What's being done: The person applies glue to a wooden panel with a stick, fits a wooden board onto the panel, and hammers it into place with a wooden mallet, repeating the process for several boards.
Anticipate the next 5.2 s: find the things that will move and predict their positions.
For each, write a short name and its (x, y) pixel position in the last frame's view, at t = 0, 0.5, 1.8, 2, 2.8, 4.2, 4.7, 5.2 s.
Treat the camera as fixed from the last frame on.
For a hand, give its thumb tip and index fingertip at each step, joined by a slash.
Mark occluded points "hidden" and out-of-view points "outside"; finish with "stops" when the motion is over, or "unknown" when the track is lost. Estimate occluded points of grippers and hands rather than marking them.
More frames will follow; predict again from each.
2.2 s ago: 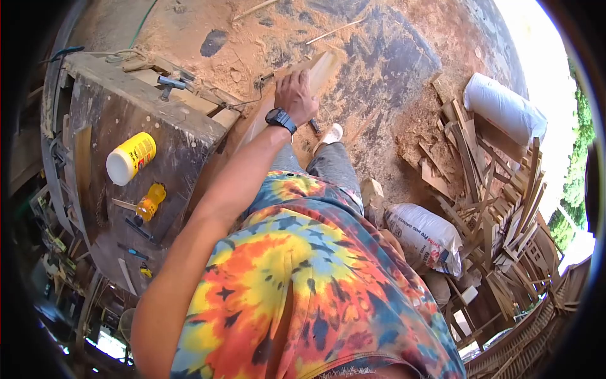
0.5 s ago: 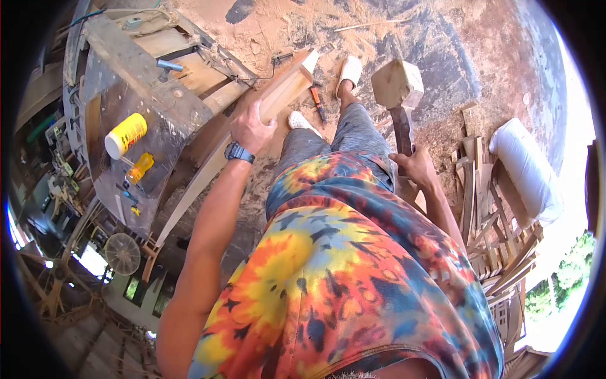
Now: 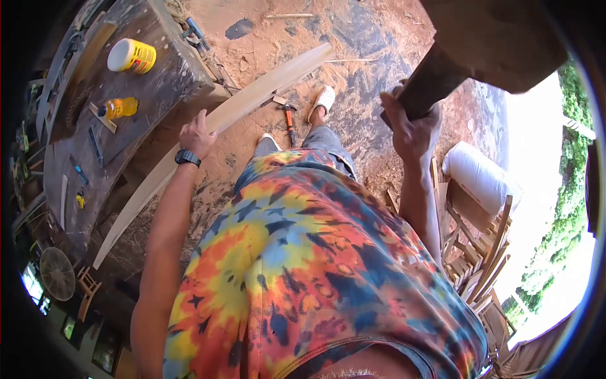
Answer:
large wooden door panel: (194, 140) (193, 149) (189, 156) (170, 175) (130, 227) (121, 233) (127, 218) (130, 232)
wooden mallet: (469, 47) (284, 72) (349, 213) (325, 223) (92, 181) (79, 142) stops
left hand: (214, 130)/(204, 109) (191, 149)/(180, 132) (159, 187)/(138, 184) (163, 192)/(138, 186) (144, 212)/(128, 204) (118, 208)/(124, 207) (128, 199)/(138, 188) (130, 226)/(137, 211)
right hand: (382, 97)/(393, 95) (315, 128)/(326, 120) (338, 217)/(340, 219) (322, 217)/(323, 214) (113, 210)/(117, 206) (150, 174)/(137, 164) (158, 193)/(134, 171) (165, 179)/(165, 161)

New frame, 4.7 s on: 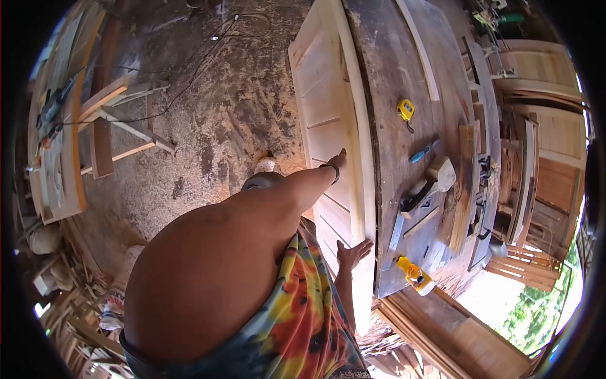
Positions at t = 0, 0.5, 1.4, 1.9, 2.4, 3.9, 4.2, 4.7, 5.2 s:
large wooden door panel: (336, 152) (313, 127) (301, 129) (302, 150) (325, 127) (326, 113) stops
left hand: (344, 149)/(340, 159) (322, 139)/(325, 151) (316, 178)/(295, 172) (340, 153)/(311, 154) (348, 130)/(343, 143) (186, 249)/(182, 243) unknown
right hand: (339, 242)/(371, 239) (340, 241)/(349, 242) (326, 226)/(334, 228) (329, 230)/(331, 235) (345, 224)/(358, 221) (272, 213)/(276, 212) (245, 192)/(250, 192) (253, 210)/(257, 211) (248, 173)/(253, 172)

